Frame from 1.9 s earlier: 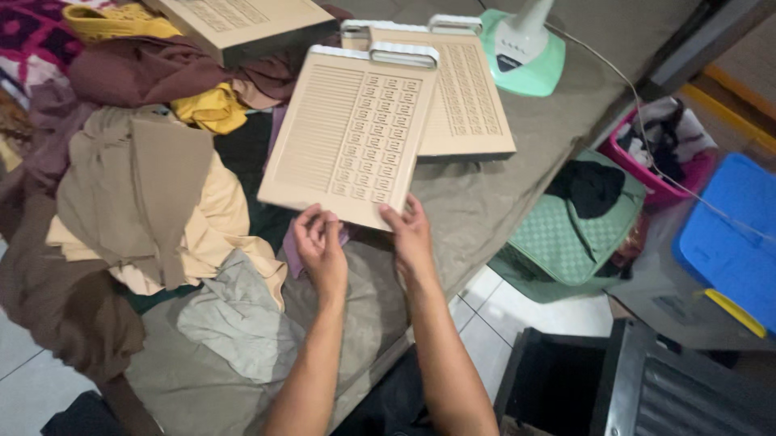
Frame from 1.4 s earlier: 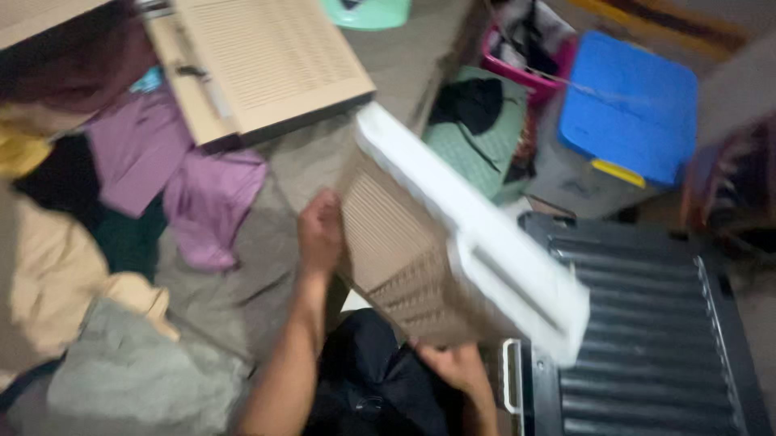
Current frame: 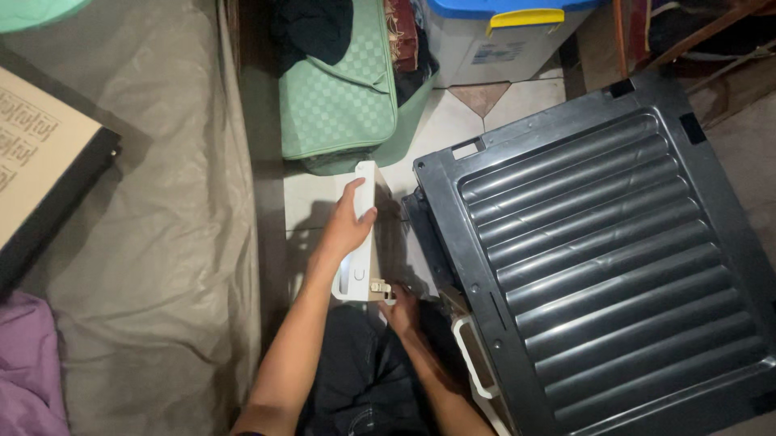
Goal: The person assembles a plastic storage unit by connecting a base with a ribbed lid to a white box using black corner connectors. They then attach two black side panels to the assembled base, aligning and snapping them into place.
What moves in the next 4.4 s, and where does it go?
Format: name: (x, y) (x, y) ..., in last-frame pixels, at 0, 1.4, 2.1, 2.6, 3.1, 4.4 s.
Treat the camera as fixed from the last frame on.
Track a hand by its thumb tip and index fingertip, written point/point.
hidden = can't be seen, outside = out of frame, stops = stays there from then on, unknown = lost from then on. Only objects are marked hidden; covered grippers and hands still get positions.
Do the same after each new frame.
beige door panel with white handle: (367, 236) (368, 239) (366, 237) (366, 238) (372, 243) (368, 255)
left hand: (377, 213)/(358, 177) (385, 212)/(375, 160) (384, 206)/(375, 152) (381, 209)/(376, 154) (404, 224)/(403, 174) (414, 230)/(414, 169)
right hand: (379, 300)/(386, 284) (395, 205)/(412, 189) (407, 212)/(408, 197) (400, 206)/(405, 194) (409, 205)/(421, 197) (458, 234)/(439, 212)

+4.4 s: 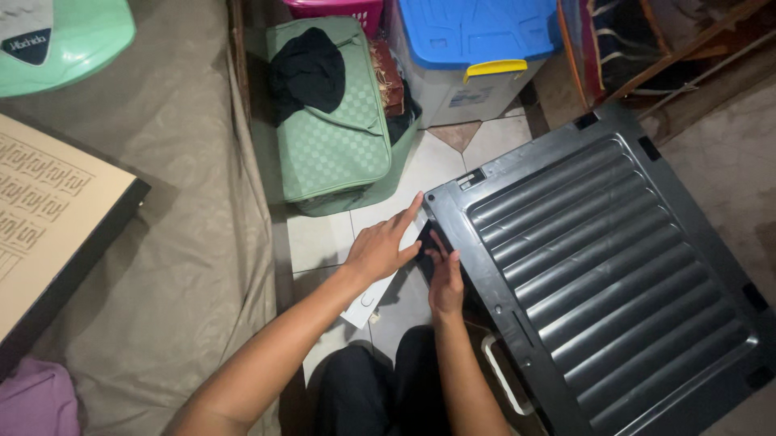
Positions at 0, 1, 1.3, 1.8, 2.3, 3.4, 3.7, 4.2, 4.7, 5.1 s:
beige door panel with white handle: (383, 272) (386, 268) (380, 265) (389, 258) (394, 270) (382, 273) stops
black plastic storage unit with ribbed lid: (604, 279) (604, 279) (604, 279) (604, 279) (604, 279) (595, 289) (586, 288) (576, 294) (558, 294) (560, 293)
left hand: (421, 248)/(418, 191) (416, 249)/(432, 202) (414, 243)/(431, 198) (419, 244)/(438, 193) (427, 250)/(430, 207) (461, 207)/(455, 185) (476, 194)/(466, 178) (478, 207)/(461, 194) (572, 165)/(557, 139) (571, 160)/(554, 136)
right hand: (461, 250)/(440, 231) (427, 250)/(428, 246) (426, 238)/(430, 233) (433, 225)/(434, 223) (434, 206)/(447, 177) (546, 129)/(587, 89) (495, 162)/(513, 135) (601, 129)/(628, 132) (591, 128)/(613, 139) (593, 124)/(613, 131)

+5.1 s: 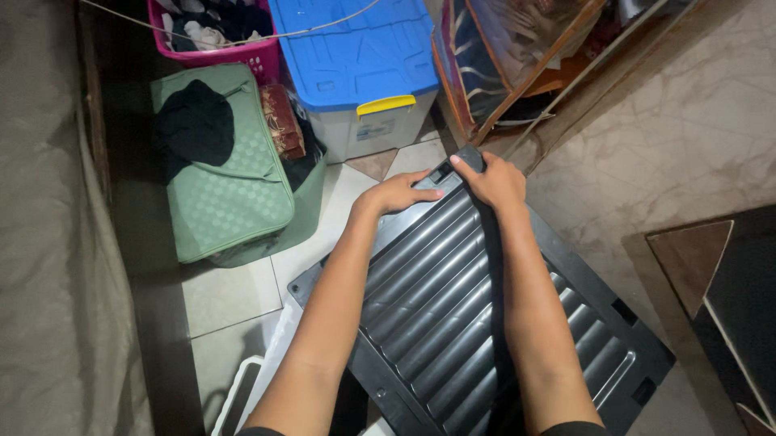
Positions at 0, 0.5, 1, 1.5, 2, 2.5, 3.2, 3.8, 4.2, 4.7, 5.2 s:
black plastic storage unit with ribbed lid: (479, 317) (475, 316) (455, 311) (459, 301) (479, 307) (484, 312) (479, 313) (479, 308) (474, 308) (476, 310) (488, 298)
left hand: (442, 196)/(430, 171) (439, 188)/(420, 175) (448, 173)/(427, 157) (469, 149)/(458, 143) (475, 128)/(455, 135) (474, 123)/(454, 125) (473, 126)/(457, 132) stops
right hand: (452, 160)/(479, 160) (468, 153)/(479, 169) (500, 178)/(497, 201) (505, 167)/(504, 188) (511, 164)/(509, 173) (501, 169)/(505, 169) (488, 180)/(493, 173) (486, 171)/(502, 176) (507, 165)/(503, 184) (509, 208)/(499, 209) (538, 162)/(517, 187)

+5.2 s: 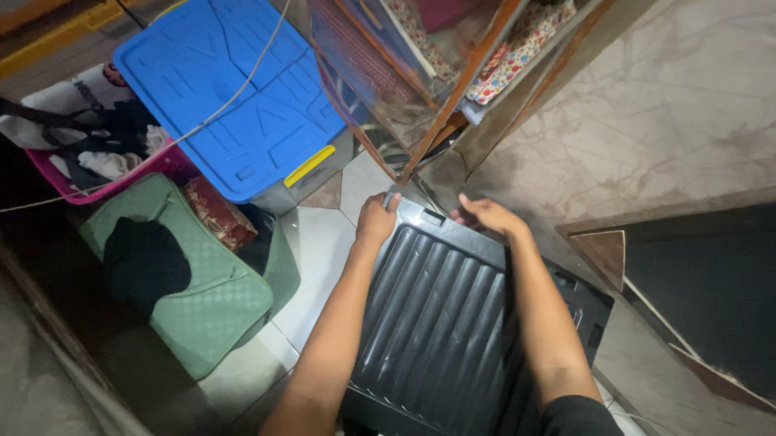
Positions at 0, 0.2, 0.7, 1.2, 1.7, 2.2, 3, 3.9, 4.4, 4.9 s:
beige door panel with white handle: (299, 406) (299, 406) (299, 406) (299, 406) (299, 406) (331, 401) (354, 391) outside stops
black plastic storage unit with ribbed lid: (458, 333) (451, 332) (471, 335) (467, 368) (454, 372) (467, 400) (467, 400) (467, 400) (467, 416) outside
left hand: (397, 195)/(386, 195) (395, 198)/(389, 203) (395, 203)/(381, 203) (413, 257)/(392, 231) (362, 426)/(327, 419) outside (349, 410)/(335, 395) outside outside outside
right hand: (463, 198)/(454, 217) (440, 208)/(445, 217) (566, 256)/(568, 259) (570, 282)/(570, 289) (546, 317)/(561, 294) outside/(539, 415) outside outside outside outside

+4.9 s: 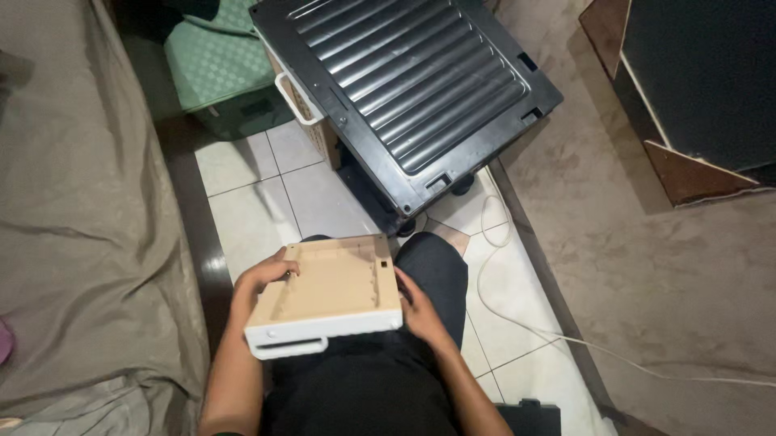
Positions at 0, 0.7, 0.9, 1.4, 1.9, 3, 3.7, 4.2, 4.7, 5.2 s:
beige door panel with white handle: (330, 291) (322, 253) (342, 242) (341, 244) (335, 252) (322, 240) (322, 229) (339, 211) stops
left hand: (300, 268)/(294, 248) (297, 226)/(296, 229) (313, 220)/(314, 224) (314, 232)/(314, 238) (305, 220)/(310, 229) (344, 260)/(337, 252) (359, 221)/(348, 223) (388, 199)/(375, 203) (388, 198)/(381, 196) (386, 194)/(383, 194)
right hand: (395, 293)/(394, 268) (380, 204)/(370, 207) (385, 197)/(375, 195) (381, 186)/(382, 174) (380, 210)/(401, 203) (384, 208)/(385, 211) (390, 209)/(390, 209) (402, 224)/(389, 228) (399, 220)/(407, 216) (394, 215)/(405, 203)

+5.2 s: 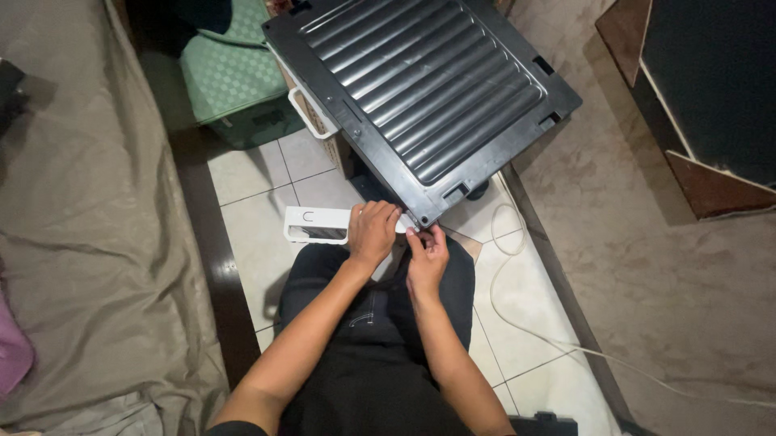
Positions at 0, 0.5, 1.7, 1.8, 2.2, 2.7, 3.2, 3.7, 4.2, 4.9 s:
beige door panel with white handle: (315, 117) (315, 117) (315, 117) (315, 117) (315, 117) (315, 117) (315, 117) (292, 99) (283, 102) hidden
beige door panel with white handle: (349, 226) (352, 232) (352, 224) (352, 221) (356, 205) (364, 175) (364, 179) (366, 176) (353, 164) hidden
black plastic storage unit with ribbed lid: (424, 85) (424, 85) (424, 85) (424, 85) (413, 73) (412, 52) (401, 49) (407, 54) (395, 59) (548, 181)
black plastic side panel: (546, 428) (546, 428) (546, 428) (546, 428) (546, 428) (546, 428) (546, 428) (546, 428) (546, 428) outside
left hand: (400, 211)/(397, 212) (405, 226)/(400, 210) (412, 226)/(393, 203) (410, 226)/(395, 202) (342, 187)/(294, 169) (328, 143)/(326, 138) (345, 140)/(345, 134) (336, 145)/(341, 144) (435, 233)/(446, 185) (556, 305)/(558, 276)
right hand: (408, 232)/(419, 220) (413, 234)/(422, 217) (427, 232)/(437, 218) (439, 221)/(446, 211) (397, 182)/(408, 154) (386, 194)/(409, 152) (398, 202)/(401, 150) (413, 207)/(411, 156) (449, 275)/(455, 253) outside

